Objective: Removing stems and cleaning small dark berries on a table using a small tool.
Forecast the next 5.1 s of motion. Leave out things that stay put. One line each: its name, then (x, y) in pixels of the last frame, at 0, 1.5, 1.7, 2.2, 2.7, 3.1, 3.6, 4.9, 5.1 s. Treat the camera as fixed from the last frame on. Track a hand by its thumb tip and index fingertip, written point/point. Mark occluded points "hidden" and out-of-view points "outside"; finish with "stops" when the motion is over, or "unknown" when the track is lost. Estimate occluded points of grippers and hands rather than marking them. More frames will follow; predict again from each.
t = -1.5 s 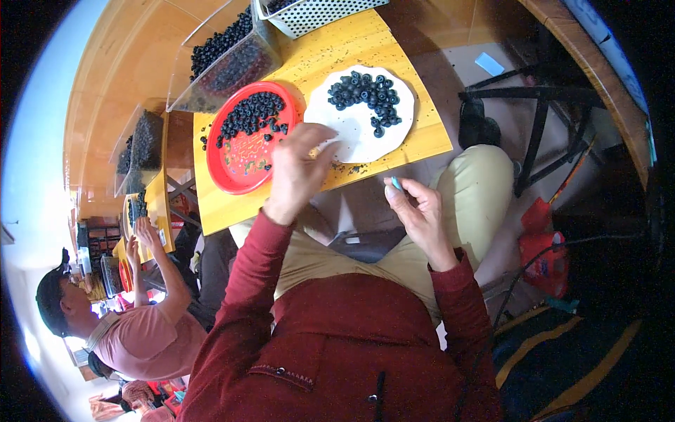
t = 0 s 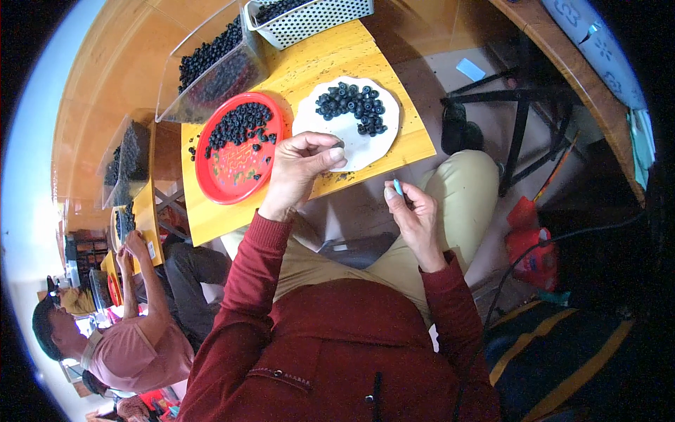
small teal-handled knife: (398, 188) (372, 193) (363, 206) (364, 212) (397, 195) (377, 211) (376, 204) stops
small dark berry: (340, 145) (342, 198) (344, 196) (351, 200) (354, 219) (351, 209) (351, 220) (234, 162) (234, 162)
left hand: (335, 153)/(335, 141) (329, 202)/(332, 192) (330, 202)/(334, 190) (339, 206)/(340, 195) (343, 228)/(347, 219) (341, 214)/(346, 208) (340, 224)/(345, 216) (324, 122)/(323, 103) (328, 122)/(328, 103)
right hand: (387, 192)/(384, 189) (367, 204)/(369, 185) (360, 217)/(361, 194) (363, 222)/(363, 199) (394, 203)/(393, 189) (373, 223)/(374, 198) (363, 215)/(350, 212) (365, 207)/(364, 204) (367, 207)/(365, 203)

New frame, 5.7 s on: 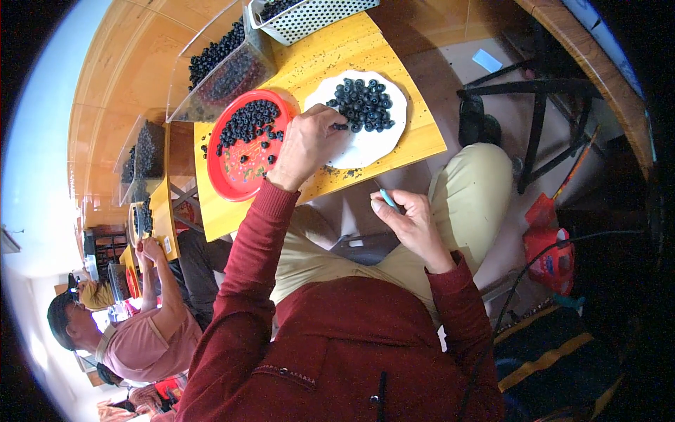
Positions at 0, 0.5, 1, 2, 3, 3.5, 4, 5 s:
small teal-handled knife: (387, 198) (391, 198) (400, 184) (372, 191) (327, 205) (328, 205) (333, 208) (348, 206)
small dark berry: hidden (350, 121) (333, 145) (317, 183) (312, 193) (315, 194) (324, 197) (326, 198)
left hand: (343, 134)/(341, 124) (345, 130)/(344, 122) (336, 152)/(335, 140) (316, 192)/(312, 179) (302, 197)/(306, 185) (305, 199)/(309, 188) (312, 202)/(318, 190) (312, 201)/(321, 193)
right hand: (375, 204)/(373, 199) (379, 204)/(379, 200) (396, 188)/(385, 183) (369, 198)/(365, 207) (326, 215)/(330, 198) (327, 215)/(330, 195) (333, 217)/(335, 196) (350, 217)/(352, 197)

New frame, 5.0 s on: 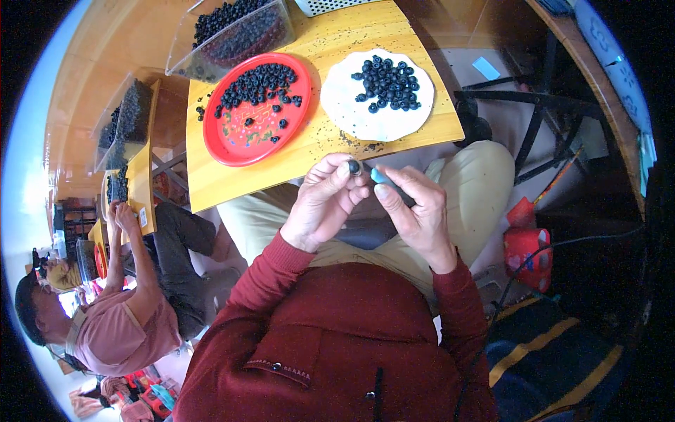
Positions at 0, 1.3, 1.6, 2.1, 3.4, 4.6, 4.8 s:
small teal-handled knife: (378, 176) (405, 171) (405, 169) (407, 165) (395, 168) (413, 160) (413, 161)
small dark berry: hidden (383, 105) (374, 115) (368, 130) (381, 154) (303, 130) (284, 122)
left hand: (337, 167)/(348, 161) (376, 116)/(377, 103) (374, 122)/(377, 111) (357, 133)/(363, 119) (367, 153)/(375, 145) (298, 135)/(297, 127) (283, 125)/(280, 120)
right hand: (380, 187)/(381, 168) (407, 180)/(405, 168) (407, 178)/(404, 166) (407, 175)/(404, 166) (396, 177)/(396, 161) (415, 169)/(412, 157) (415, 170)/(412, 158)

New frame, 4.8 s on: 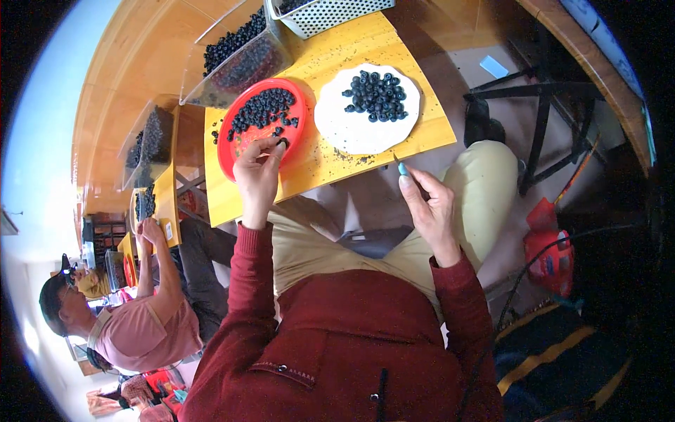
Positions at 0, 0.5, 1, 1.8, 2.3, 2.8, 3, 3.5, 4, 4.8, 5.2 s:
small teal-handled knife: (403, 170) (406, 172) (411, 171) (407, 170) (390, 168) (367, 180) (367, 182) (403, 169) (396, 179) (406, 179) (413, 178)
small dark berry: hidden (350, 108) (355, 110) (348, 131) (344, 145) (350, 165) (351, 168) (344, 198) (334, 173) hidden hidden
left hand: (282, 146)/(280, 141) (342, 122)/(341, 109) (352, 120)/(350, 110) (338, 135)/(341, 124) (330, 149)/(342, 136) (337, 166)/(345, 159) (339, 170)/(346, 162) (331, 192)/(337, 189) (323, 173)/(329, 166) (348, 136)/(348, 125) (363, 130)/(365, 120)
right hand: (404, 179)/(403, 167) (407, 181)/(407, 169) (411, 179)/(411, 171) (405, 179)/(404, 174) (389, 179)/(392, 168) (367, 191)/(371, 174) (368, 192)/(370, 175) (396, 184)/(398, 171) (397, 189)/(396, 177) (407, 186)/(406, 177) (414, 185)/(412, 176)

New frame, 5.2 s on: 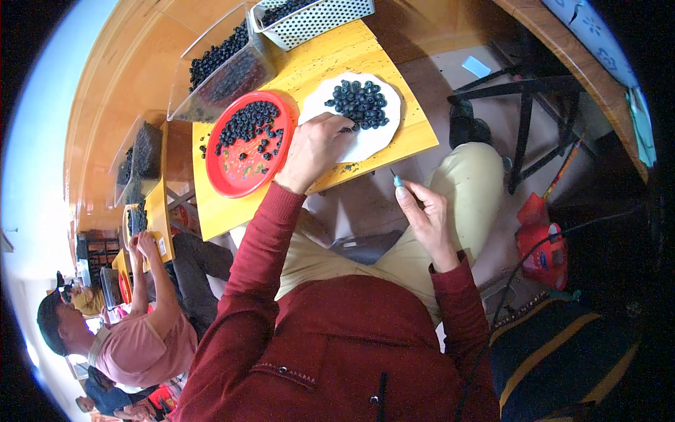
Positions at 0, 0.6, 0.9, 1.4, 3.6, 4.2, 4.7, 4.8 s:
small teal-handled knife: (398, 183) (399, 179) (394, 181) (355, 186) (373, 205) (380, 209) (390, 204) (389, 204)
small dark berry: (353, 128) (335, 145) (333, 153) (335, 172) (354, 195) (361, 202) stops
left hand: (347, 138)/(349, 128) (324, 150)/(327, 140) (319, 159)/(324, 147) (324, 176)/(327, 163) (343, 199)/(345, 187) (349, 205)/(351, 194) (354, 209)/(356, 197) (355, 207)/(358, 196)
right hand: (399, 189)/(397, 181) (398, 186)/(395, 181) (392, 190)/(392, 184) (356, 196)/(358, 180) (375, 216)/(377, 197) (383, 221)/(382, 201) (393, 216)/(391, 199) (392, 217)/(389, 200)

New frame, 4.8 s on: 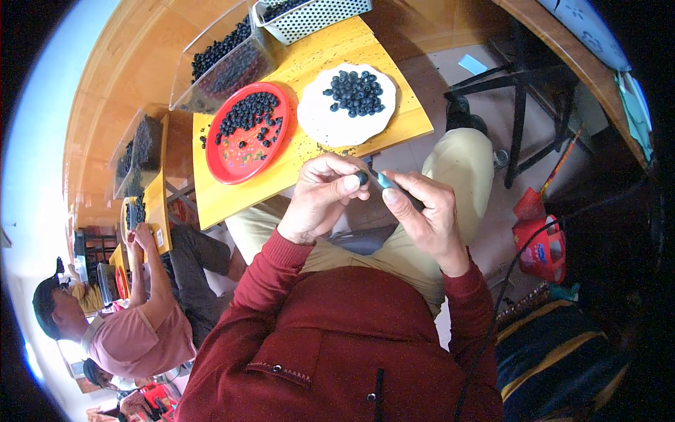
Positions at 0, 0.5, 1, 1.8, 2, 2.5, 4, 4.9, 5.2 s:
small teal-handled knife: (384, 180) (374, 180) (373, 191) (384, 177) (386, 175) (392, 173) (351, 167) (339, 174) (344, 167)
small dark berry: (361, 177) (360, 176) (353, 173) (280, 121) hidden hidden hidden hidden hidden
small dark berry: hidden hidden hidden hidden hidden (344, 107) (320, 155) (324, 165) (317, 170)
left hand: (351, 183)/(354, 172) (350, 182)/(351, 168) (343, 179)/(344, 167) (277, 130)/(274, 124) (315, 120)/(314, 110) (335, 117)/(340, 105) (307, 159)/(312, 147) (310, 167)/(317, 157) (303, 170)/(311, 160)
right hand: (387, 192)/(384, 177) (382, 188)/(376, 174) (381, 197)/(376, 184) (389, 180)/(379, 179) (392, 177)/(382, 176) (398, 175)/(386, 174) (352, 175)/(354, 165) (337, 183)/(342, 163) (348, 172)/(351, 154)

